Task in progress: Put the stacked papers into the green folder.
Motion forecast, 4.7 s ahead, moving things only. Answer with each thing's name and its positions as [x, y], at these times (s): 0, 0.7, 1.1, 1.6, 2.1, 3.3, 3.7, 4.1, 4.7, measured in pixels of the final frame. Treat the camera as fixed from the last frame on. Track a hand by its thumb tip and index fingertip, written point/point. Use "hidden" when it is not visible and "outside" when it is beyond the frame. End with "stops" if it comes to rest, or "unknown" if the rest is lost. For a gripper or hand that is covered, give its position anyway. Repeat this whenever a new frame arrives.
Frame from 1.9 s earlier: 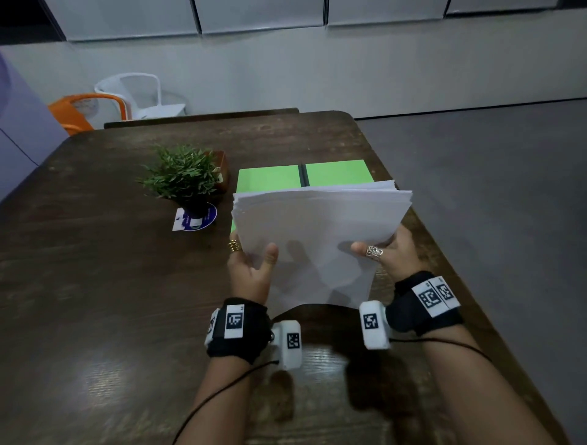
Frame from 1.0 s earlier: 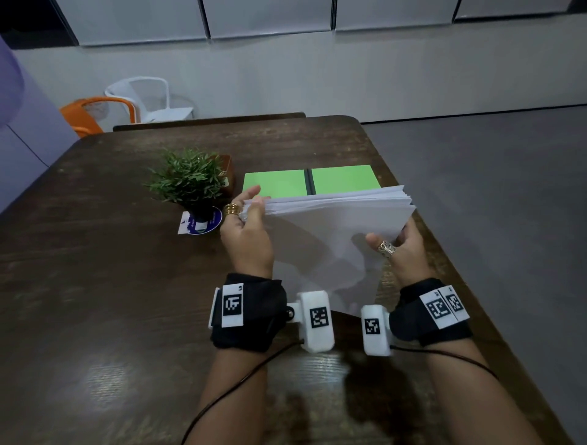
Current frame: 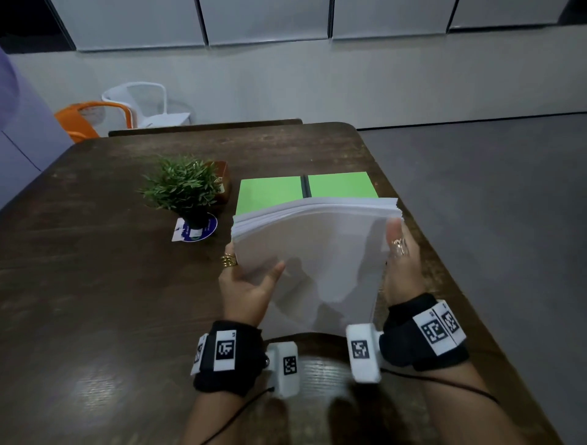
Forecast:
stack of white paper: [316, 266] [315, 279] [315, 273] [317, 265] [310, 265] [315, 267] [323, 274] [314, 244] [294, 262]
left hand: [283, 264]/[254, 238] [282, 281]/[266, 271] [274, 271]/[258, 273] [275, 262]/[256, 255] [279, 271]/[238, 247] [351, 244]/[316, 165] [356, 252]/[340, 228] [302, 217]/[265, 195] [227, 262]/[208, 248]
right hand: [390, 216]/[366, 218] [379, 201]/[382, 193] [349, 276]/[365, 235] [337, 266]/[351, 248] [330, 279]/[347, 252] [330, 282]/[340, 264] [335, 286]/[345, 254] [366, 259]/[428, 221] [346, 268]/[363, 253]

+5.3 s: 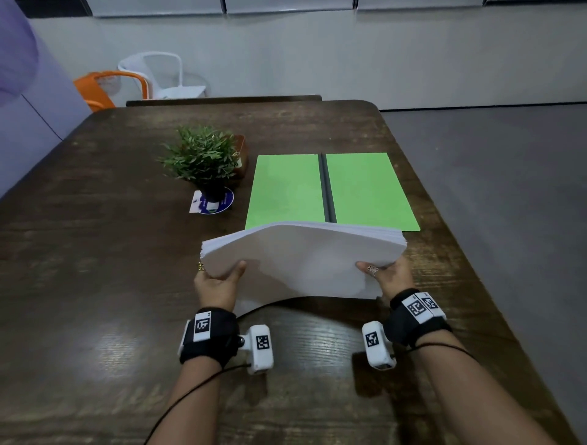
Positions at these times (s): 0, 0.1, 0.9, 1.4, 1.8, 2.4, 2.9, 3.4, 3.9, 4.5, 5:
stack of white paper: [305, 260] [305, 254] [307, 259] [308, 262] [309, 257] [313, 255] [314, 253] [317, 248] [293, 219] [322, 236] [321, 220]
left hand: [243, 262]/[226, 256] [241, 258]/[224, 251] [252, 273]/[233, 261] [236, 258]/[210, 247] [240, 261]/[212, 243] [250, 270]/[233, 256] [245, 246]/[223, 235] [246, 235]/[232, 228] [301, 169]/[299, 158] [317, 194]/[271, 142] [268, 191]/[245, 185]
right hand: [357, 266]/[367, 248] [359, 261]/[371, 246] [357, 266]/[367, 246] [363, 265]/[364, 243] [353, 260]/[366, 237] [359, 259]/[372, 239] [363, 264]/[370, 241] [364, 257]/[377, 235] [352, 253]/[402, 238] [339, 231]/[351, 218] [345, 216]/[357, 203]

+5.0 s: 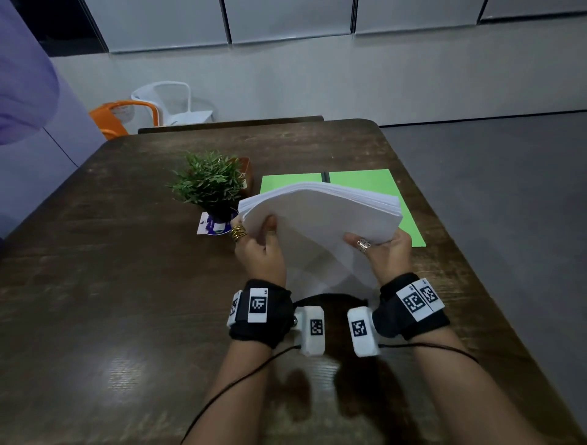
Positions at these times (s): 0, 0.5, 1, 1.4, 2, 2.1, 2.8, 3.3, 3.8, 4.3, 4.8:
stack of white paper: [323, 241] [332, 239] [332, 241] [333, 240] [346, 229] [356, 226] [392, 247] [398, 243] [372, 286] [343, 304] [338, 242]
green folder: [328, 180] [328, 180] [328, 180] [328, 180] [328, 180] [328, 180] [335, 203] [332, 221] [303, 276] [270, 309] [288, 314]
left hand: [270, 216]/[249, 209] [295, 225]/[264, 214] [289, 226]/[272, 217] [294, 225]/[277, 216] [306, 223]/[290, 213] [317, 212]/[302, 204] [330, 229]/[321, 211] [324, 261]/[327, 242] [287, 346]/[293, 312] [272, 277]/[268, 271] [295, 244]/[282, 236]
right hand: [346, 237]/[358, 223] [350, 235]/[371, 214] [350, 231]/[364, 213] [356, 233]/[365, 215] [369, 248]/[376, 230] [378, 242]/[384, 228] [416, 252]/[422, 249] [413, 248]/[420, 245] [393, 293]/[398, 285] [370, 311]/[373, 296] [373, 263]/[382, 253]

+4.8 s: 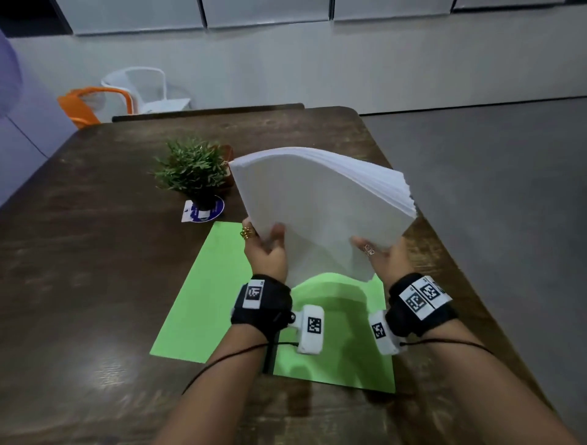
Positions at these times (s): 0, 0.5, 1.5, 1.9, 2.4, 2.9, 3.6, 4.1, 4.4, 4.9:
stack of white paper: [321, 220] [328, 241] [328, 239] [335, 215] [334, 295] [325, 297] stops
left hand: [280, 224]/[267, 216] [286, 224]/[267, 208] [287, 241]/[269, 221] [285, 237]/[271, 219] [300, 284]/[279, 273] [283, 296]/[280, 282] [291, 307]/[284, 301] [296, 315]/[277, 281] [295, 315]/[278, 284] [295, 316]/[291, 283]
right hand: [353, 239]/[361, 229] [352, 246]/[364, 227] [351, 256]/[361, 235] [362, 251]/[369, 233] [360, 303]/[365, 285] [354, 304]/[355, 287] [352, 304]/[358, 289] [354, 300]/[373, 280] [351, 302]/[373, 290] [302, 344]/[317, 294]

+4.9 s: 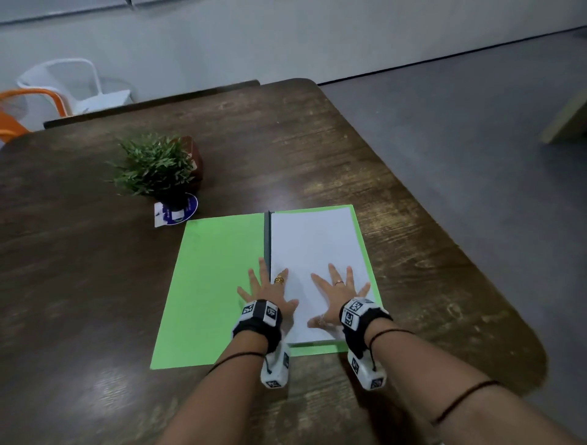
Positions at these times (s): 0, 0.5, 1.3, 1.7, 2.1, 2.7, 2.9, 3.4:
green folder: [268, 278] [268, 278] [268, 280] [262, 279] [304, 261] [319, 273] stops
left hand: [294, 298]/[284, 268] [199, 318]/[159, 305] [183, 311]/[154, 298] [220, 266]/[216, 260] [342, 264]/[334, 252] [352, 314]/[361, 295] [334, 313]/[311, 269] [284, 288]/[265, 293]
right hand: [307, 323]/[312, 273] [309, 326]/[312, 275] [309, 327]/[313, 276] [308, 325]/[312, 276] [344, 286]/[352, 271] [368, 290]/[376, 290] [363, 286]/[381, 285] [361, 288]/[376, 277]

